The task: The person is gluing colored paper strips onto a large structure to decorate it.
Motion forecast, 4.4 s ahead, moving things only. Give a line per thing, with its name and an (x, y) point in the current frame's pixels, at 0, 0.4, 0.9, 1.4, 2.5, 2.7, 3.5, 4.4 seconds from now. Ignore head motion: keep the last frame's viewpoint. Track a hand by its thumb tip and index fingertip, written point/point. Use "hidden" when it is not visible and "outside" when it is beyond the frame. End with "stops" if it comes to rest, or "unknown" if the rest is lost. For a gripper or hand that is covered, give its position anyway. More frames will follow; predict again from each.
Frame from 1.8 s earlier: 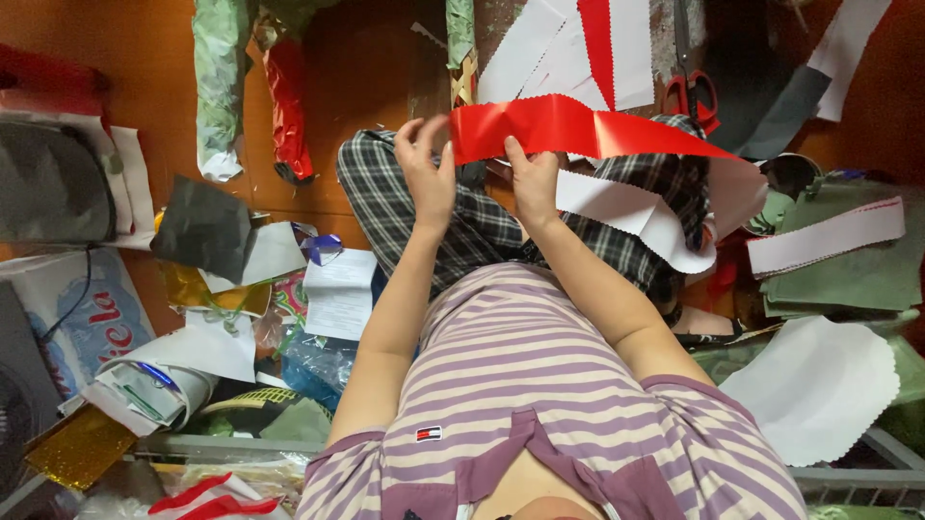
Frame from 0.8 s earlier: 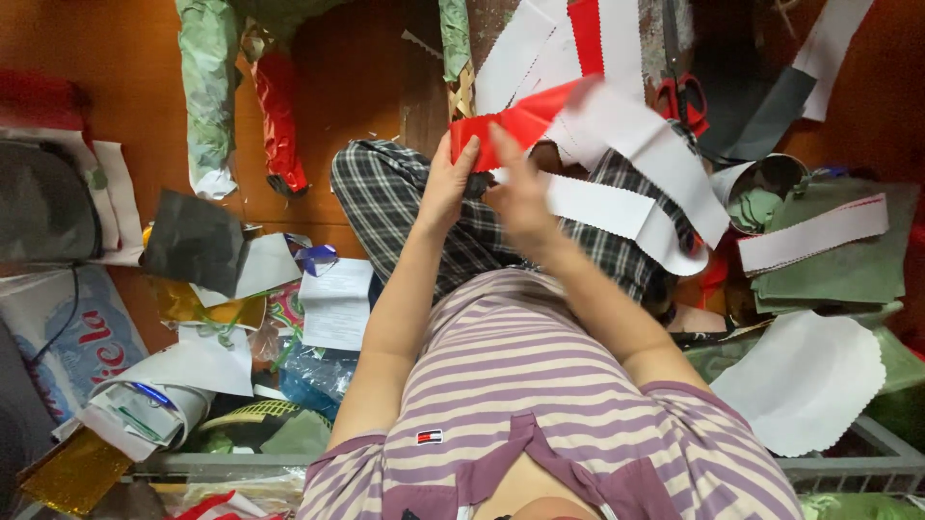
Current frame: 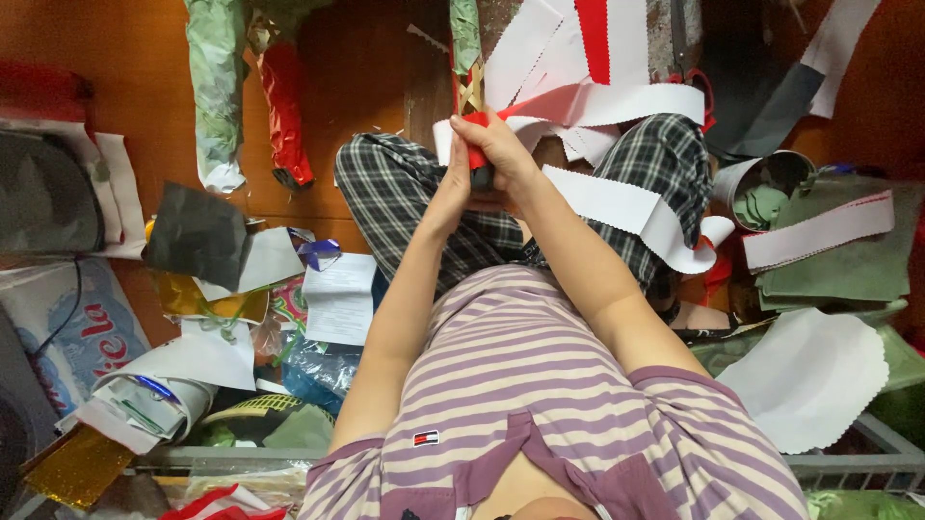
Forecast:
red paper strip with white back: (556, 104) (499, 79) (400, 126) (540, 84) (530, 122) (531, 133) (461, 137) (474, 93)
left hand: (455, 141)/(475, 129) (395, 150)/(374, 140) (349, 112)/(358, 103) (558, 116)/(530, 39) (471, 134)/(454, 100) (482, 159)/(432, 109) (415, 137)/(440, 136) (475, 112)/(440, 84)
right hand: (455, 118)/(470, 102) (460, 107)/(451, 114) (441, 118)/(440, 108) (503, 125)/(505, 100) (447, 113)/(446, 120) (453, 122)/(450, 125) (454, 136)/(446, 124) (489, 112)/(486, 121)

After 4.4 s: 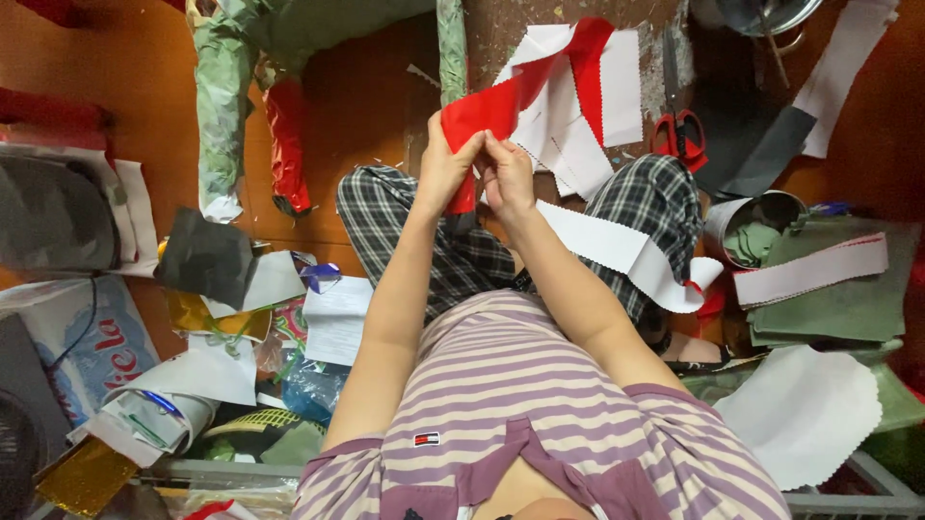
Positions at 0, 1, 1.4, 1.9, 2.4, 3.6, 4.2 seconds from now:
red paper strip with white back: (480, 116) (460, 138) (505, 48) (480, 77) (462, 93) (473, 33) (460, 108)
left hand: (481, 132)/(448, 107) (405, 72)/(337, 37) (503, 52)/outside (478, 94)/(449, 69) (483, 99)/(448, 49) (474, 46)/(445, 17) (457, 26)/outside
right hand: (494, 133)/(491, 142) (461, 83)/(439, 76) (479, 95)/(476, 102) (497, 90)/(487, 112) (447, 51)/(446, 60) (490, 51)/(485, 72) outside

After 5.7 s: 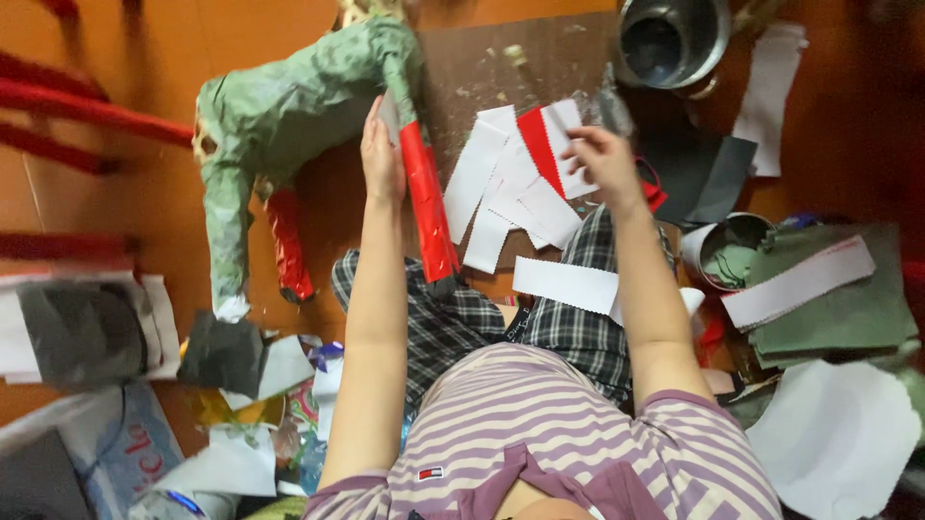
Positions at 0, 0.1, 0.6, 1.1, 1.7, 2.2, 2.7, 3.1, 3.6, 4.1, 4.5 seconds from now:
red paper strip with white back: (425, 195) (427, 197) (429, 200) (429, 198) (418, 189) (424, 200) (420, 174) (433, 168) (562, 123) stops
green paper-covered horse frame: (301, 101) (301, 101) (301, 101) (301, 101) (301, 101) (301, 101) (301, 101) (311, 105) (407, 97) (421, 208) (421, 208)
wooden glue stick: (541, 98) (484, 129) (440, 151) (556, 80) (679, 111) stops
black paper sheet: (726, 179) (726, 179) (726, 179) (726, 179) (726, 179) (726, 179) (726, 179) (726, 179) (726, 179) (752, 173) (765, 159)
left hand: (379, 118)/(383, 95) (373, 120)/(381, 97) (365, 125)/(381, 101) (345, 126)/(385, 99) (354, 115)/(384, 91) (432, 117)/(424, 118) (254, 194)/(235, 180) (201, 261)/(224, 249) (401, 234)/(407, 221) (378, 278)/(386, 264) (370, 306)/(373, 296)
right hand: (575, 145)/(566, 135) (521, 162)/(513, 149) (466, 163)/(459, 159) (581, 134)/(572, 118) (410, 120)/(426, 113) (428, 118)/(405, 122) (446, 154)/(429, 158) (471, 235)/(444, 244) (667, 209)/(668, 215) (751, 188)/(784, 179) (810, 176)/(813, 173)

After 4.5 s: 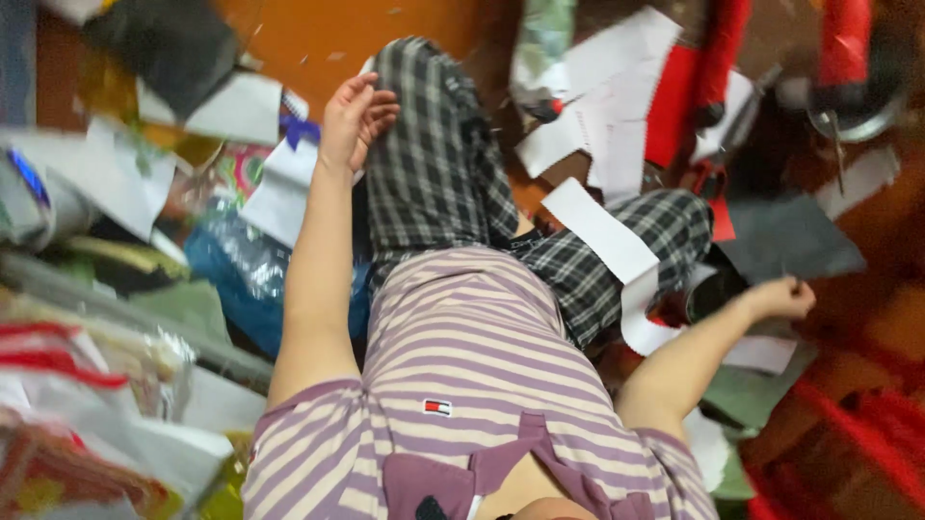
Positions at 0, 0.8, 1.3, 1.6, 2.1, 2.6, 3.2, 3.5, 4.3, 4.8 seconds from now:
black paper sheet: (788, 240) (790, 257) (691, 146) (606, 122) (594, 143) (583, 178) (568, 170) (592, 153) (598, 111) (598, 111)
black paper offcut: hidden hidden hidden hidden hidden (679, 232) (809, 241) stops
white printed paper sheet: (282, 192) (344, 194) (379, 167) (384, 168) (384, 168) (384, 168) (384, 168) (384, 168) (469, 172) (489, 168)
left hand: (367, 86)/(375, 76) (324, 173)/(300, 158) (353, 135)/(357, 122) (513, 168)/(522, 155) (537, 182)/(542, 180) (509, 161)/(503, 165) (513, 153)/(510, 160) (489, 136)/(490, 114) (474, 131)/(465, 82) (477, 150)/(499, 119)
right hand: (798, 278)/(802, 278) (856, 287)/(883, 285) (700, 178)/(739, 145) (572, 174)/(603, 143) (549, 177)/(571, 164) (738, 244)/(779, 231) (614, 242)/(672, 186) (593, 161)/(632, 135) (484, 181)/(500, 182) (487, 178)/(514, 178)

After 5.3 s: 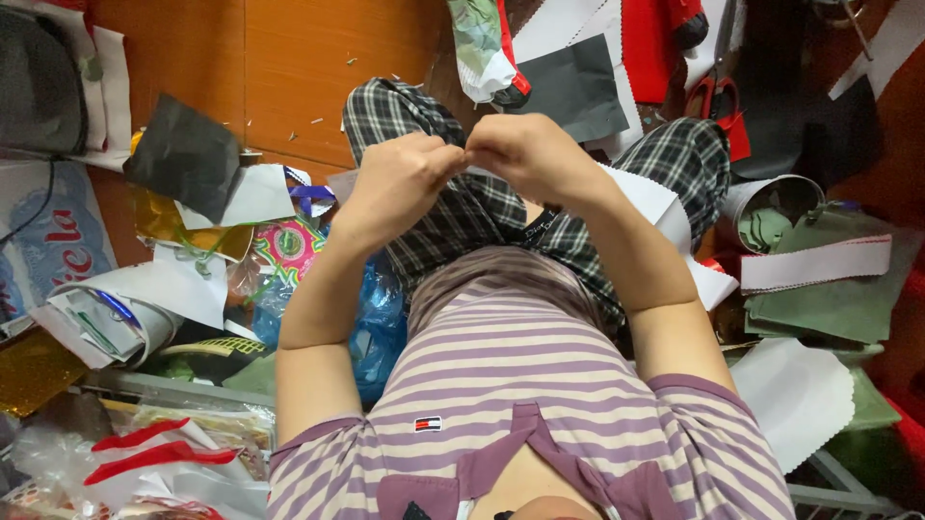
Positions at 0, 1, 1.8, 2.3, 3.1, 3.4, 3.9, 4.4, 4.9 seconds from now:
black paper sheet: (568, 90) (568, 90) (568, 90) (568, 90) (568, 90) (568, 90) (537, 135) (539, 142) (552, 114)
white printed paper sheet: (470, 168) (436, 194) (463, 176) (480, 162) (562, 126) (545, 91) (544, 89) (552, 97) (607, 135)
white printed paper half-sheet: hidden hidden (344, 169) (355, 161) (315, 258) (312, 249) stops
left hand: (458, 164)/(453, 161) (391, 178)/(392, 141) (408, 156)/(390, 122) (406, 151)/(386, 122) (342, 243)/(326, 206) (361, 203)/(342, 174) (391, 171)/(382, 139) (393, 172)/(382, 139) (503, 137)/(550, 150)
right hand: (472, 160)/(480, 154) (467, 114)/(479, 122) (484, 120)/(488, 144) (509, 158)/(507, 179) (575, 96)/(574, 87) (575, 51)/(564, 41) (572, 38)/(554, 30) (575, 61)/(571, 51) (642, 136)/(658, 97)

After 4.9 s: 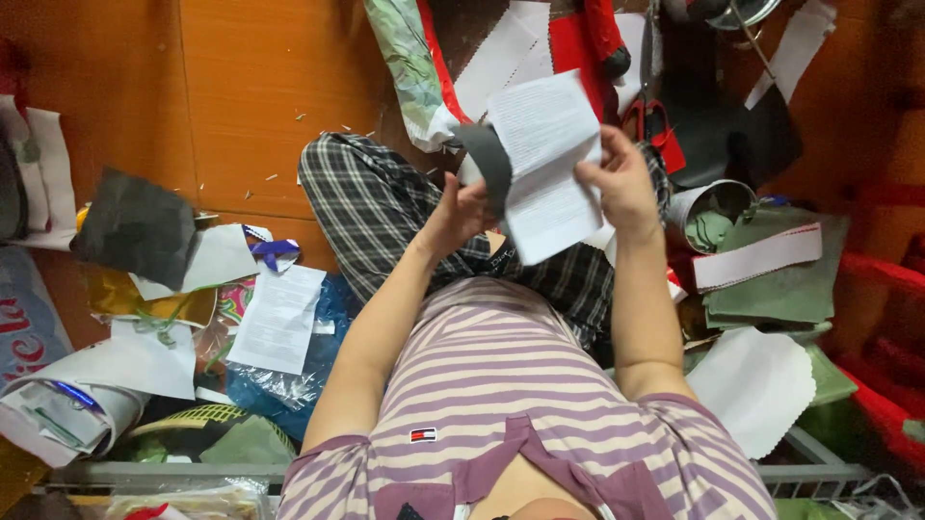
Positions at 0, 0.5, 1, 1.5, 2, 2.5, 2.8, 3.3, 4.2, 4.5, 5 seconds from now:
black paper sheet: (487, 159) (496, 143) (435, 241) (416, 183) (426, 160) (423, 104) (411, 101) (442, 103) (460, 112) (467, 110) (477, 106)
white printed paper sheet: (549, 166) (506, 210) (458, 179) (443, 140) (408, 114) (382, 95) (379, 83) (388, 81) (400, 89) (476, 95) (484, 97)
left hand: (453, 178)/(499, 185) (481, 200)/(487, 199) (433, 183)/(439, 174) (396, 132)/(419, 123) (395, 123)/(434, 119) (426, 120)/(428, 103) (417, 102)/(415, 86) (415, 87)/(423, 77) (433, 91)/(427, 72) stops
right hand: (578, 166)/(586, 130) (537, 208)/(542, 198) (489, 173)/(493, 158) (495, 115)/(501, 77) (462, 133)/(453, 134) (435, 96)/(451, 89) (428, 84)/(444, 77) (432, 79)/(434, 66) (418, 73)/(437, 77) (529, 69)/(520, 79) (449, 108)/(431, 102)

